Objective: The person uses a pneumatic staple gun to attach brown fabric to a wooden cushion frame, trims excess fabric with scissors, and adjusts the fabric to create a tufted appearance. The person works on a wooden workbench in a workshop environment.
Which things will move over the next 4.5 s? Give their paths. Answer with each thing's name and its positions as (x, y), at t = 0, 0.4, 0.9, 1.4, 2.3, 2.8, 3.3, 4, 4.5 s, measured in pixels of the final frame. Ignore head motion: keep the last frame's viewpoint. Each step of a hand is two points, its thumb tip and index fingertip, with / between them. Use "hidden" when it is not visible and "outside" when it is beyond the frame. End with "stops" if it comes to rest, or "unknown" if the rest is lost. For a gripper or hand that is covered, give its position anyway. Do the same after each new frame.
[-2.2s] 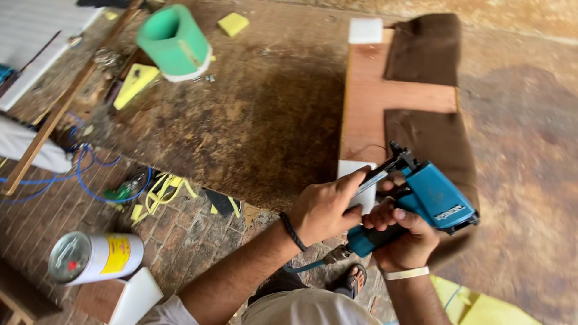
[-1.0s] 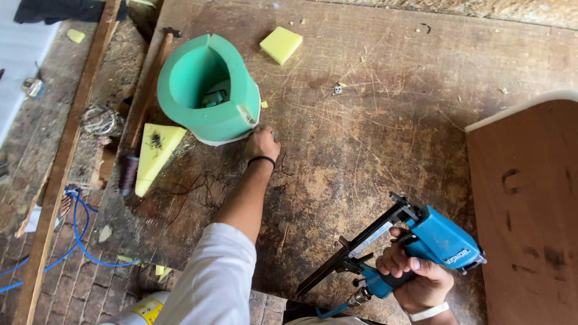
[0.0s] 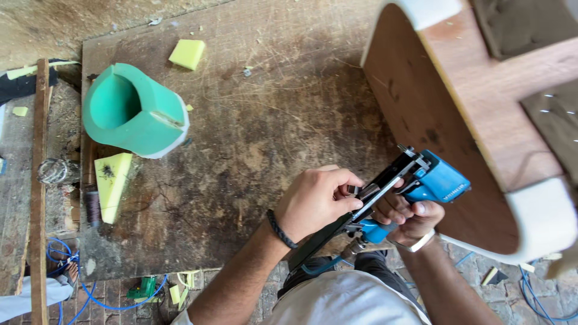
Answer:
blue pneumatic staple gun: (420, 185) (437, 184) (418, 169) (388, 171) (387, 181) (383, 150) (413, 180) outside outside
strip of staples: (355, 190) (406, 209) (368, 214) (325, 185) hidden hidden hidden hidden hidden
wooden cushion frame with brown fabric: (488, 117) (488, 117) (488, 117) (488, 117) (488, 117) (488, 117) (488, 117) (488, 109) (455, 97)
left hand: (359, 202)/(359, 184) (408, 215)/(397, 202) (377, 212)/(378, 195) (342, 181)/(337, 174) (333, 190)/(349, 178) (251, 159)/(281, 160) (335, 178)/(371, 175) outside (528, 224)/(540, 215)
right hand: (422, 209)/(399, 186) (443, 210)/(413, 193) (424, 193)/(395, 178) (394, 191)/(371, 175) (390, 201)/(369, 183) (369, 166)/(350, 145) (403, 212)/(375, 176) outside outside

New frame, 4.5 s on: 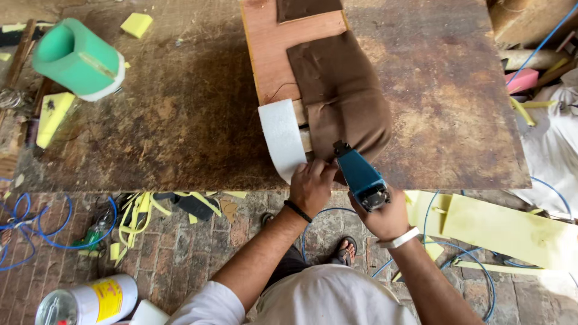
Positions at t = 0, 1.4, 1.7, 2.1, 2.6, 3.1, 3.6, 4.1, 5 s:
blue pneumatic staple gun: (361, 176) (366, 186) (360, 177) (354, 171) (361, 183) (403, 152) (406, 155) (415, 179) (415, 179)
left hand: (328, 174)/(333, 166) (324, 148)/(309, 148) (321, 149)/(307, 150) (324, 148)/(308, 149) (323, 147)/(308, 148) (340, 186)/(333, 182) (324, 161)/(328, 157) (326, 162)/(324, 160) (330, 158)/(318, 157)
right hand: (352, 198)/(359, 191) (351, 203)/(357, 193) (346, 196)/(352, 191) (345, 192)/(352, 186) (348, 202)/(357, 187) (391, 170)/(411, 146) (373, 162)/(385, 141) (347, 163)/(337, 158) (343, 150)/(341, 137)

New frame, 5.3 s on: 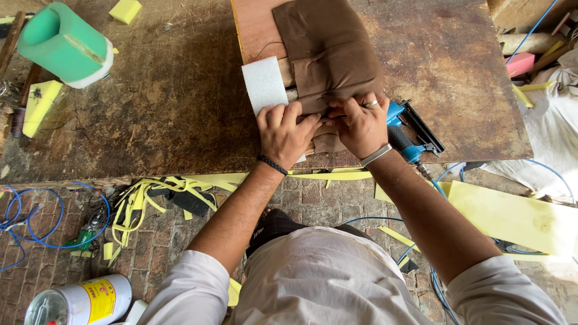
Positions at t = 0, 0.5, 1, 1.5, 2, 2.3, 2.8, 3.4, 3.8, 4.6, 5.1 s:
blue pneumatic staple gun: (406, 126) (406, 126) (406, 126) (406, 126) (406, 126) (406, 126) (395, 119) (332, 164) (330, 161) (325, 173) (327, 178)
wooden cushion frame with brown fabric: (316, 59) (317, 61) (317, 65) (317, 64) (317, 64) (311, 64) (306, 61) (309, 72) (310, 70) (308, 76) (307, 74)
left hand: (320, 124)/(315, 118) (324, 130)/(315, 130) (331, 143)/(318, 137) (323, 135)/(312, 134) (321, 132)/(309, 131) (311, 132)/(301, 132) (310, 130)/(298, 131) (308, 131)/(299, 133) (308, 133)/(299, 133) (299, 127)/(296, 131) (298, 128)/(295, 132)
right hand: (333, 116)/(333, 104) (331, 127)/(331, 112) (348, 131)/(338, 128) (336, 130)/(335, 125) (346, 128)/(388, 90) (330, 130)/(373, 90) (388, 140)/(415, 113) (323, 183)/(330, 182) (319, 177)/(325, 173) (317, 190)/(324, 184) (318, 197)/(326, 192)

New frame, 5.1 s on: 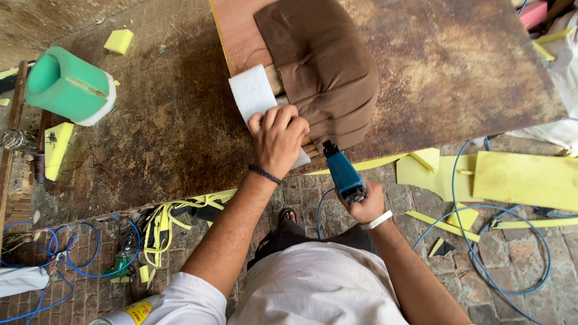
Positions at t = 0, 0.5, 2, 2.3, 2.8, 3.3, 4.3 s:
blue pneumatic staple gun: (344, 173) (338, 135) (338, 127) (361, 147) (402, 178) (411, 156) (428, 131)
wooden cushion frame with brown fabric: (305, 68) (298, 52) (298, 53) (299, 51) (293, 43) (292, 49) (292, 49)
left hand: (305, 126)/(302, 130) (304, 118)/(292, 103) (310, 121)/(301, 107) (311, 124)/(302, 108) (300, 117)/(290, 101) (347, 152)/(352, 136) (376, 167)/(377, 132)
right hand: (338, 192)/(346, 186) (338, 172)/(345, 166) (346, 163)/(359, 162) (362, 184)/(372, 185) (382, 210)/(387, 200) (410, 205)/(380, 167) (425, 176)/(407, 143)

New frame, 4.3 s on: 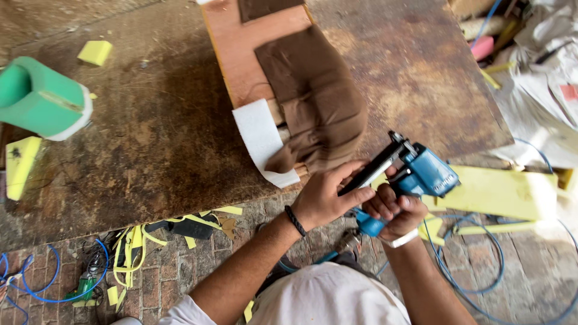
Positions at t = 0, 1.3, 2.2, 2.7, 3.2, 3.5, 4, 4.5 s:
blue pneumatic staple gun: (415, 173) (360, 151) (340, 109) (300, 46) (303, 36) (378, 107) (403, 171) (363, 180)
wooden cushion frame with brown fabric: (294, 90) (284, 68) (275, 58) (270, 51) (275, 53) (299, 69) (280, 67) (280, 67)
left hand: (369, 196)/(368, 163) (305, 129)/(288, 94) (256, 106)/(257, 93) (266, 110)/(265, 102) (267, 109)/(268, 98) (281, 96)/(281, 88) (240, 84)/(243, 85) (115, 200)/(109, 204)
right hand: (407, 200)/(390, 171) (343, 180)/(348, 172) (331, 144)/(336, 144) (296, 76)/(309, 81) (295, 62)/(308, 68) (353, 136)/(362, 108) (389, 192)/(387, 175) (360, 199)/(373, 202)

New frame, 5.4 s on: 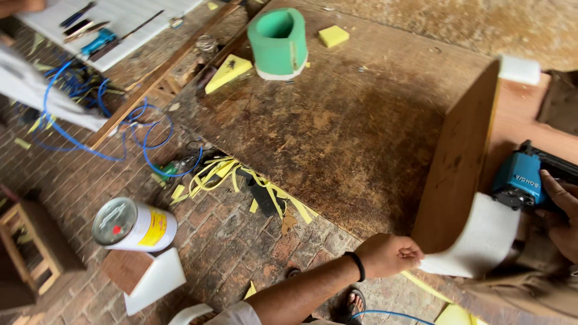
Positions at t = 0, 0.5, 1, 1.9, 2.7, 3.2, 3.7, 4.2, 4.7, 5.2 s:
blue pneumatic staple gun: (522, 177) (519, 158) hidden hidden hidden hidden hidden hidden hidden (546, 240)
large brass-handled scissors: (87, 31) (87, 31) (87, 31) (87, 31) (87, 31) (90, 41) (103, 39) (178, 96) (206, 204) outside
left hand: (417, 266)/(416, 260) (373, 233)/(372, 231) (267, 185)/(288, 197) (189, 104)/(204, 112) (129, 42)/(127, 37) (91, 56)/(82, 45) (103, 50)/(102, 49) (186, 113)/(188, 121) (219, 217)/(229, 235) (326, 310)/outside
right hand: (530, 203)/(539, 170) (521, 190)/(539, 168) (218, 226)/(261, 172) (132, 123)/(156, 81) (132, 56)/(143, 47) (126, 61)/(133, 61) (140, 75)/(148, 76) (179, 135)/(185, 133) (201, 222)/(206, 225) (285, 320)/(286, 321)

